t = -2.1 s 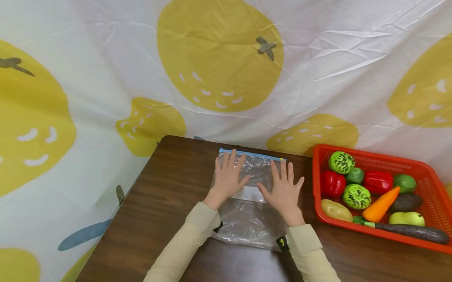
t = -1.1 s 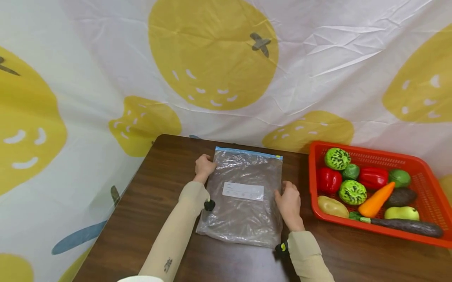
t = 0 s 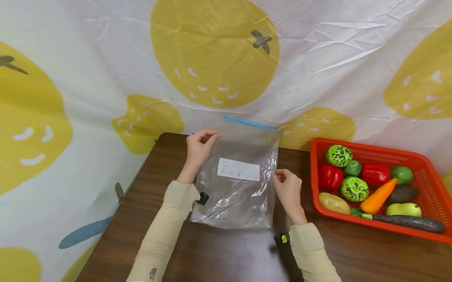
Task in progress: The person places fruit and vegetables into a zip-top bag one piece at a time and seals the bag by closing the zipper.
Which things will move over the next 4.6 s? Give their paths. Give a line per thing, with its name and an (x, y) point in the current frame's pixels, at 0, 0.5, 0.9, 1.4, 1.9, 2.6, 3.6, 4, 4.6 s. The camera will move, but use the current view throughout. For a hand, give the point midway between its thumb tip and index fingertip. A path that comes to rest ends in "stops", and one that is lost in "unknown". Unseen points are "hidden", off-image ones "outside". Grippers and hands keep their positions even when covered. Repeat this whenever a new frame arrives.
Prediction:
clear zip-top bag with blue zipper: (239, 175) (236, 168) (243, 196) (255, 205) (254, 190) (247, 168) (226, 172) (234, 175) (234, 174)
left hand: (216, 135) (219, 134) (230, 165) (241, 158) (229, 147) (225, 150) (231, 160) (241, 167) (243, 165)
right hand: (267, 171) (263, 152) (268, 152) (252, 161) (244, 159) (253, 176) (264, 202) (266, 196) (313, 167)

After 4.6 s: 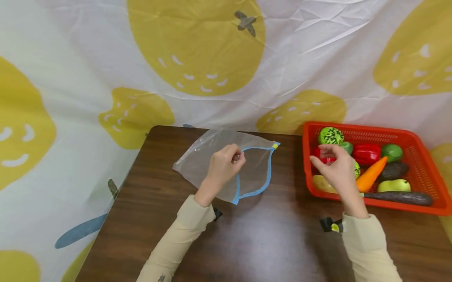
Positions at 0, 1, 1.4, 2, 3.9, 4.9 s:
speckled green cabbage: (331, 138) (328, 139) (328, 138) (281, 156) (216, 165) (216, 165)
right hand: (304, 152) (319, 137) (319, 138) (278, 154) (245, 176) (315, 152)

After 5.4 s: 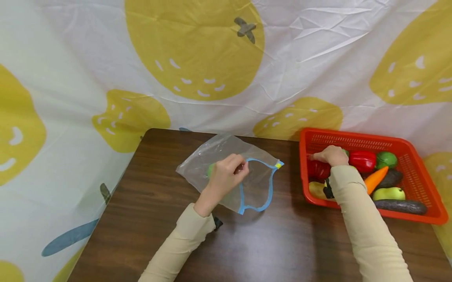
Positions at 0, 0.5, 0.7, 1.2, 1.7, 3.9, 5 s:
red bell pepper: (319, 168) (319, 169) (319, 168) (320, 163) (322, 157) hidden hidden
right hand: (309, 154) (309, 156) (309, 157) (313, 156) (314, 152) (229, 183) (331, 157)

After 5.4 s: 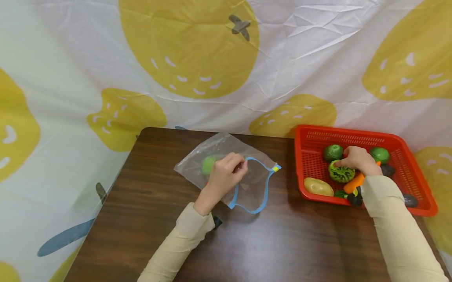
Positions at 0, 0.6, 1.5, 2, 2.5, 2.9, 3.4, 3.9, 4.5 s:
speckled green cabbage: (342, 171) (340, 171) (333, 153) (272, 179) (244, 178) (231, 164) (223, 156) stops
right hand: (328, 160) (325, 171) (320, 151) (267, 174) (235, 175) (232, 168) (234, 167) (230, 178) (314, 146)

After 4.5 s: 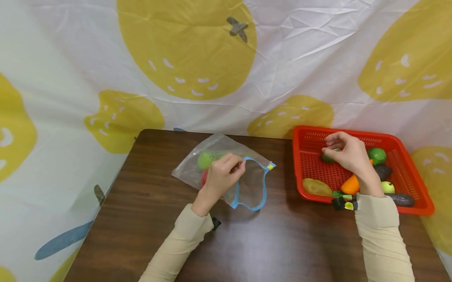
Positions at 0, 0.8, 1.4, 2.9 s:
right hand: (312, 146) (323, 145) (319, 151) unknown

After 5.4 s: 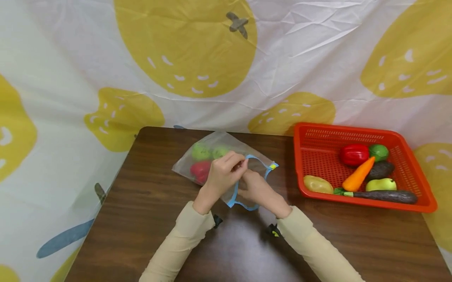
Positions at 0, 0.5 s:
right hand: (232, 179) (289, 160)

